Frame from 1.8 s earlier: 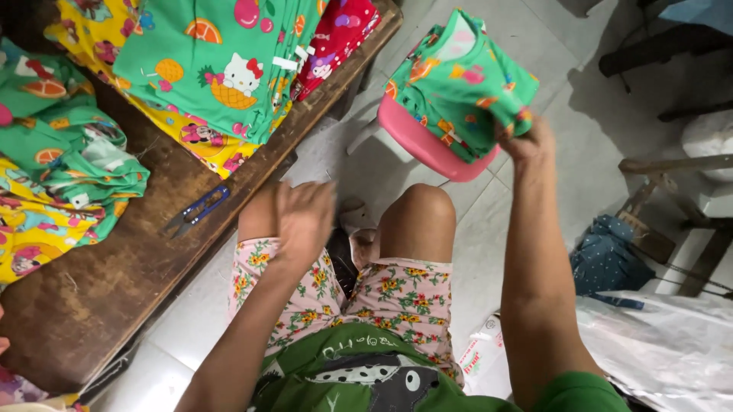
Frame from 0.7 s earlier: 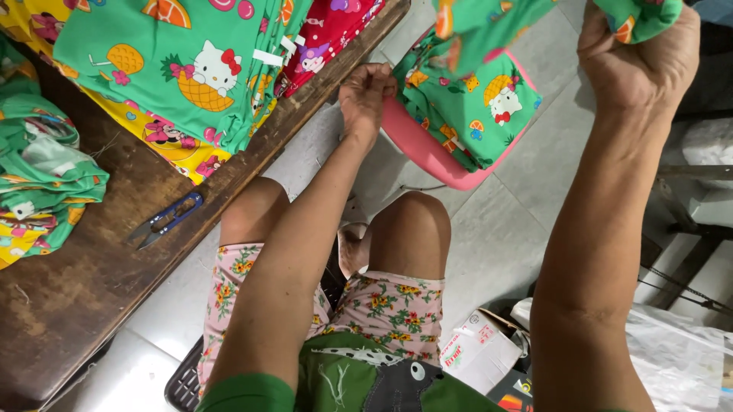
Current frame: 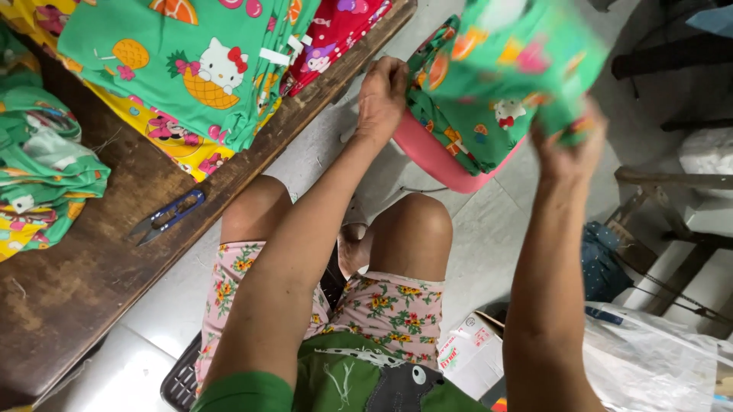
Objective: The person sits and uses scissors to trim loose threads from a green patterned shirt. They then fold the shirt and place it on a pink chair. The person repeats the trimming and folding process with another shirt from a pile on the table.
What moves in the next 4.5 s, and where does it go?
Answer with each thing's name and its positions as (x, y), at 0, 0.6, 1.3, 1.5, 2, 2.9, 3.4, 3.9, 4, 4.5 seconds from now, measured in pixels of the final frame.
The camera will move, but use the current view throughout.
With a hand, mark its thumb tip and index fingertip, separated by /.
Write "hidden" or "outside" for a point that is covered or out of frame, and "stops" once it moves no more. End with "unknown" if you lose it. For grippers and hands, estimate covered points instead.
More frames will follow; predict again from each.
folded green patterned shirt: (521, 57) (487, 95) (485, 94) (484, 94) (484, 95) (485, 96) (478, 92) stops
blue thread scissors: (168, 216) (168, 216) (168, 216) (168, 216) (168, 216) (168, 216) (168, 216) (168, 216) (165, 223) (253, 238)
left hand: (401, 70)/(405, 73) (411, 75)/(417, 60) (411, 80)/(419, 75) (405, 80)/(416, 75) (400, 82)/(407, 75) (435, 102)/(401, 96) (417, 96)/(411, 60) (181, 243)/(131, 227) (171, 248)/(136, 238) (228, 251)/(218, 249)
right hand: (570, 96)/(580, 88) (514, 142)/(523, 116) (512, 145)/(522, 121) (511, 143)/(521, 121) (513, 141)/(521, 116) (513, 134)/(524, 130) (500, 136)/(516, 135) (332, 222)/(337, 205) (304, 230)/(303, 213) (251, 280)/(244, 226)

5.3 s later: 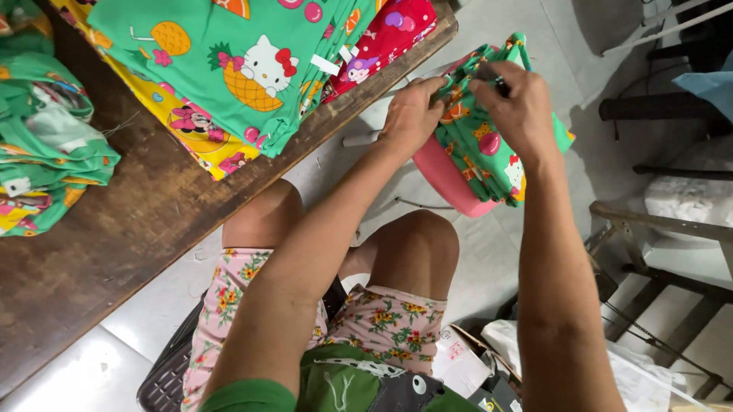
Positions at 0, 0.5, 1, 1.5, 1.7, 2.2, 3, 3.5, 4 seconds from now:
blue thread scissors: (490, 78) (478, 103) (475, 100) (476, 98) (477, 98) (536, 110) (513, 203) (354, 244) (102, 239)
left hand: (438, 104)/(445, 80) (459, 104)/(457, 96) (458, 103)/(458, 94) (459, 104)/(461, 94) (461, 103)/(461, 94) (476, 104)/(461, 95) (472, 131)/(473, 102) (321, 285)/(325, 258) outside
right hand: (473, 85)/(473, 85) (471, 113)/(473, 106) (470, 107)/(467, 110) (473, 106)/(469, 109) (474, 107)/(470, 110) (535, 92)/(526, 97) (504, 201)/(510, 197) (338, 290)/(349, 249) (89, 324)/(83, 262)

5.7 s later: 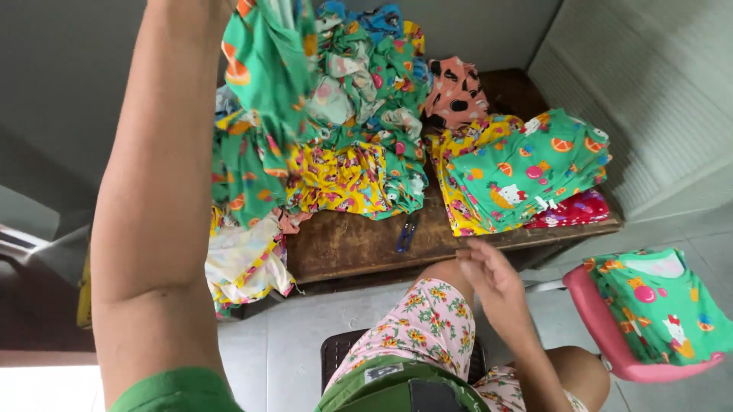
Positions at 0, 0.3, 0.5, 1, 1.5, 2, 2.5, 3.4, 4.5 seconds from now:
blue thread scissors: (407, 233) (407, 233) (407, 233) (407, 233) (407, 233) (407, 233) (407, 233) (407, 233) (426, 226)
loose green patterned shirt: hidden (403, 135) (501, 223) (492, 309) (435, 298) (436, 292) (433, 281) (435, 292) (435, 282)
right hand: (466, 268)/(465, 244) (528, 212)/(531, 171) (539, 251)/(541, 241) (577, 299)/(570, 311) (441, 295)/(459, 272) (465, 280)/(463, 277) (458, 266)/(457, 261) (466, 289)/(463, 285) (422, 221)/(426, 222)

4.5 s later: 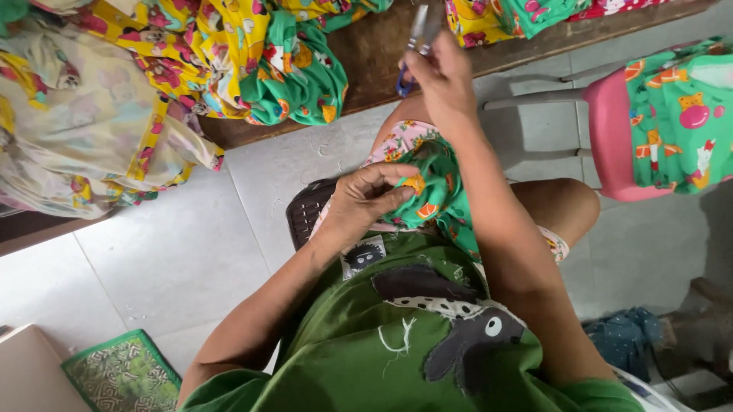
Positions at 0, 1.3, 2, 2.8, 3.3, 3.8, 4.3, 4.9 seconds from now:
blue thread scissors: (413, 51) (522, 215) (535, 220) (540, 215) (509, 216) (509, 215) (529, 185) (507, 179)
loose green patterned shirt: (433, 189) (501, 190) (489, 194) (493, 195) (507, 198) (505, 197) (480, 209) (455, 187)
left hand: (411, 195)/(416, 172) (494, 203)/(502, 173) (491, 208)/(505, 176) (490, 208)/(503, 171) (500, 204)/(505, 159) (497, 204)/(503, 158) (480, 169)/(500, 134) (432, 185)/(434, 180)
right hand: (409, 54)/(416, 56) (506, 216)/(514, 213) (506, 215)/(513, 213) (507, 222)/(512, 216) (495, 221)/(490, 233) (501, 218)/(489, 231) (497, 193)/(503, 187) (459, 192)/(476, 172)

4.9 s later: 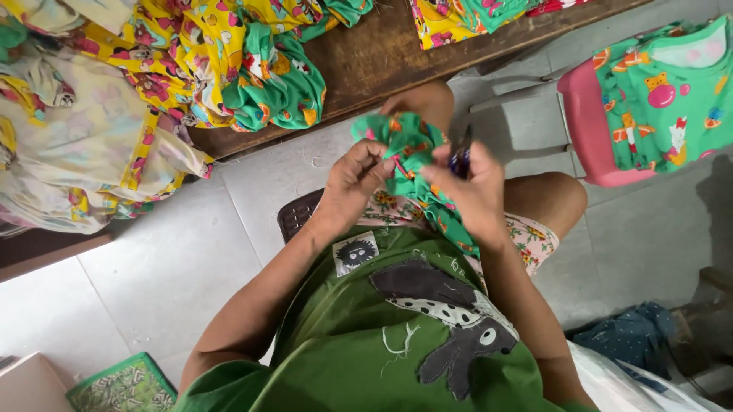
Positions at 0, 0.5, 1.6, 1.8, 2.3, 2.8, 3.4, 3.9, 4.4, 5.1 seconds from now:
blue thread scissors: (462, 154) (489, 159) (464, 183) (480, 166) (456, 178) (461, 178) (475, 173) (478, 187) (492, 178) (460, 188)
loose green patterned shirt: (415, 166) (419, 169) (428, 176) (439, 174) (437, 161) (441, 157) (438, 165) (436, 162) stops
left hand: (392, 165)/(394, 160) (368, 128)/(377, 124) (418, 165)/(443, 157) (428, 181)/(437, 178) (429, 161)/(437, 153) (436, 167)/(445, 157) (438, 193)/(443, 178) (438, 185)/(439, 177) (437, 184)/(443, 172) (440, 181)/(444, 169)
right hand: (419, 170)/(434, 151) (471, 176)/(472, 174) (438, 199)/(442, 190) (451, 184)/(455, 172) (440, 186)/(443, 185) (450, 185)/(448, 193) (446, 184)/(455, 171) (445, 180)/(455, 173) (458, 183)/(462, 176) (449, 199)/(449, 208)

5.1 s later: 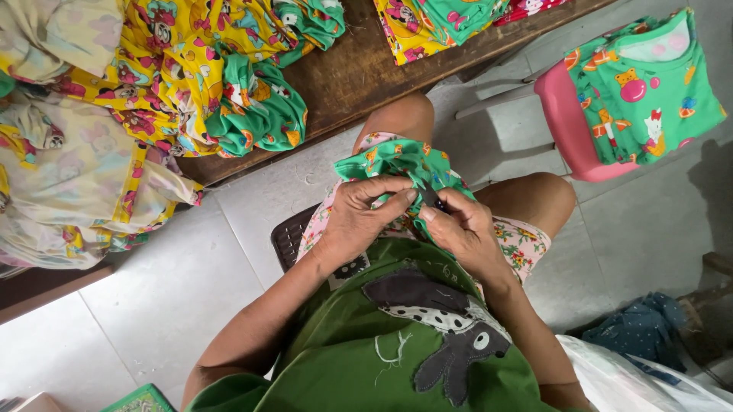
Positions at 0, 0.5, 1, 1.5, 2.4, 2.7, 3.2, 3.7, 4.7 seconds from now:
blue thread scissors: (434, 199) (433, 200) (447, 197) (457, 218) (439, 217) (444, 212) (456, 199) (461, 192) (433, 212)
left hand: (413, 194)/(416, 182) (411, 197)/(414, 185) (416, 228)/(421, 213) (397, 212)/(399, 216) (393, 207)/(390, 210) (397, 205)/(394, 194) (409, 201)/(404, 187) (422, 209)/(414, 188) (422, 212)/(419, 180)
right hand: (425, 211)/(426, 219) (427, 210)/(430, 226) (424, 213)/(425, 198) (414, 227)/(428, 206) (400, 218)/(406, 196) (413, 208)/(415, 200) (416, 205)/(419, 200) (423, 200)/(421, 195) (433, 218)/(431, 234)

